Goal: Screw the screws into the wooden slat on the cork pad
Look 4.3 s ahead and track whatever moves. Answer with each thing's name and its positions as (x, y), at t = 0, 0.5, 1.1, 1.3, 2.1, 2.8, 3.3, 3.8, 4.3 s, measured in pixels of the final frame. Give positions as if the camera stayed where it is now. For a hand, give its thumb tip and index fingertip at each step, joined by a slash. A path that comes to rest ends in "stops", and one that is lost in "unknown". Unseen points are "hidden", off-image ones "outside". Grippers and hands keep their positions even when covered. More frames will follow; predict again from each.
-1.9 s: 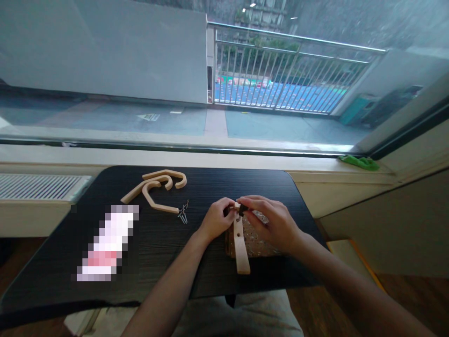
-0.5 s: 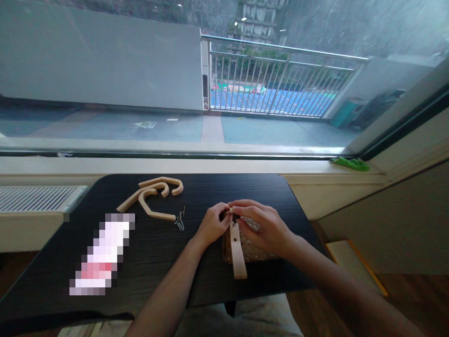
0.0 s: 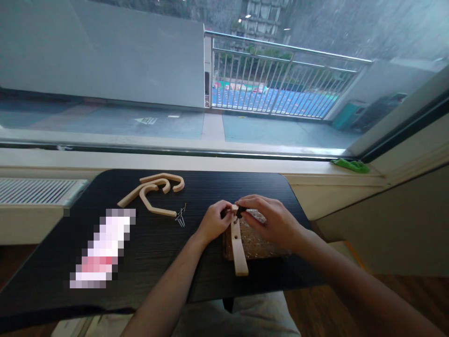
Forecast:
stubby black screwdriver: (240, 213) (242, 213) (243, 212) (239, 211) (241, 209) (242, 210) (241, 211) (233, 205) (225, 209)
straight wooden slat with holes: (238, 243) (239, 243) (239, 243) (237, 244) (239, 244) (238, 243) (233, 242) (261, 244) (261, 244)
left hand: (232, 212)/(234, 213) (232, 211)/(233, 214) (222, 206)/(227, 209) (228, 211)/(229, 213) (233, 214)/(235, 212) (232, 213)/(233, 212) (229, 209)/(230, 211) (236, 208)/(235, 194) (233, 208)/(233, 198)
right hand: (244, 213)/(236, 207) (245, 213)/(231, 203) (242, 212)/(231, 202) (245, 211)/(229, 198) (247, 207)/(234, 204) (246, 209)/(242, 208) (245, 209)/(229, 198) (234, 212)/(226, 198) (255, 221)/(252, 215)

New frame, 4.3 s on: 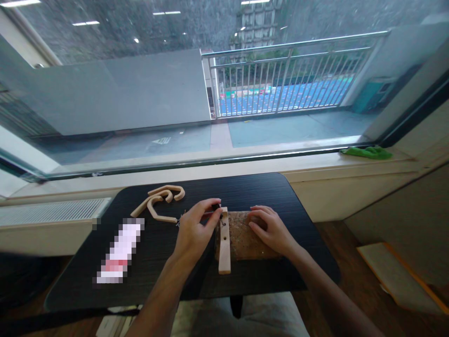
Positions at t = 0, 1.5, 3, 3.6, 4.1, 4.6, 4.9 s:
stubby black screwdriver: (213, 211) (234, 211) (237, 211) (234, 210) (234, 210) (234, 211) (237, 210)
brown cork pad: (249, 236) (265, 233) stops
small metal screw: (224, 224) (240, 221) stops
left hand: (220, 209)/(220, 201) (240, 210)/(246, 204) (238, 210)/(245, 205) (241, 209)/(244, 204) (244, 211)/(249, 208) (241, 209)/(241, 208) (239, 212)/(247, 203)
right hand: (252, 222)/(248, 216) (263, 202)/(260, 203) stops

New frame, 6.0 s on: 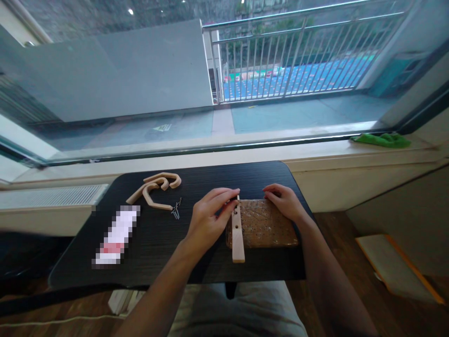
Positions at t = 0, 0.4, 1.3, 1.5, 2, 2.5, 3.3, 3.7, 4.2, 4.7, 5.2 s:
stubby black screwdriver: (232, 200) (237, 195) (236, 198) (238, 200) (235, 201) (235, 203) (236, 204) (240, 206) (237, 204) stops
straight wooden slat with holes: (237, 232) (237, 232) (237, 232) (241, 235) (246, 237) (245, 236) (244, 235) (243, 235) (244, 236) stops
brown cork pad: (262, 224) (262, 224) (256, 229) (256, 230) (251, 228) stops
left hand: (234, 201)/(241, 192) (236, 200)/(237, 190) (237, 200)/(242, 202) (237, 202)/(242, 203) (237, 204)/(241, 204) (238, 203)/(242, 203) (230, 210)/(240, 197) (233, 220)/(243, 204) (239, 220)/(241, 206) (241, 221)/(240, 206) (241, 221)/(239, 210)
right hand: (265, 192)/(262, 192) (253, 189)/(245, 180) (240, 199)/(223, 190) (243, 200)/(225, 188) (242, 202)/(222, 189) (242, 204)/(223, 193) (235, 205)/(239, 207) (239, 207)/(241, 210) (236, 204)/(238, 206) (233, 203)/(244, 206) (236, 207)/(232, 210)

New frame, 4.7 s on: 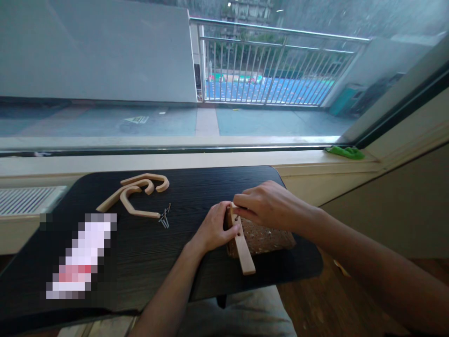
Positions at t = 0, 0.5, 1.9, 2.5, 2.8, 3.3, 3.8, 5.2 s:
right hand: (234, 210)/(244, 212) (237, 214)/(233, 217) (234, 212)/(235, 213) (239, 212)/(240, 212) (239, 210)/(243, 212) (239, 210)/(244, 212) (241, 212)/(234, 210) (246, 206)/(231, 200)

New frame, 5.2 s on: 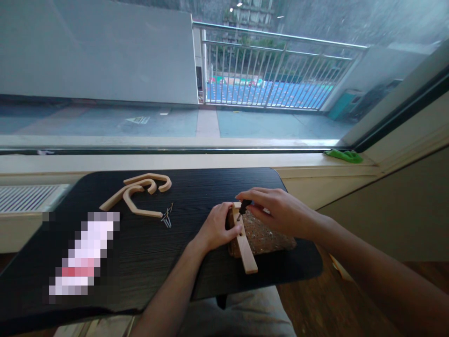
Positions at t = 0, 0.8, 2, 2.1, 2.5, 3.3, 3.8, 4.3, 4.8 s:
right hand: (248, 206)/(233, 200) (249, 208)/(231, 196) (246, 209)/(241, 204) (246, 210)/(240, 205) (246, 209)/(234, 204) (244, 211)/(240, 202) (245, 211)/(244, 201) (250, 212)/(245, 197) (246, 211)/(239, 196)

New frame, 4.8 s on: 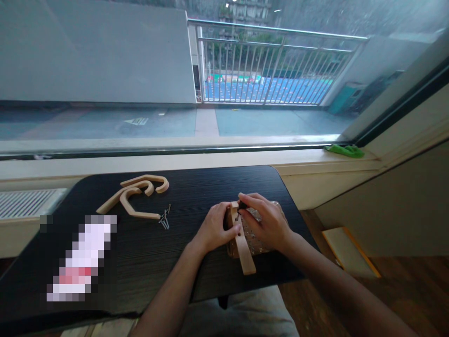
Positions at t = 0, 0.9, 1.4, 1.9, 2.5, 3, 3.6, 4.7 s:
right hand: (243, 210)/(235, 195) (245, 210)/(237, 199) (247, 209)/(240, 196) (246, 210)/(244, 199) (248, 209)/(240, 196) (249, 208)/(242, 199) (249, 208)/(244, 198) (250, 209)/(245, 196)

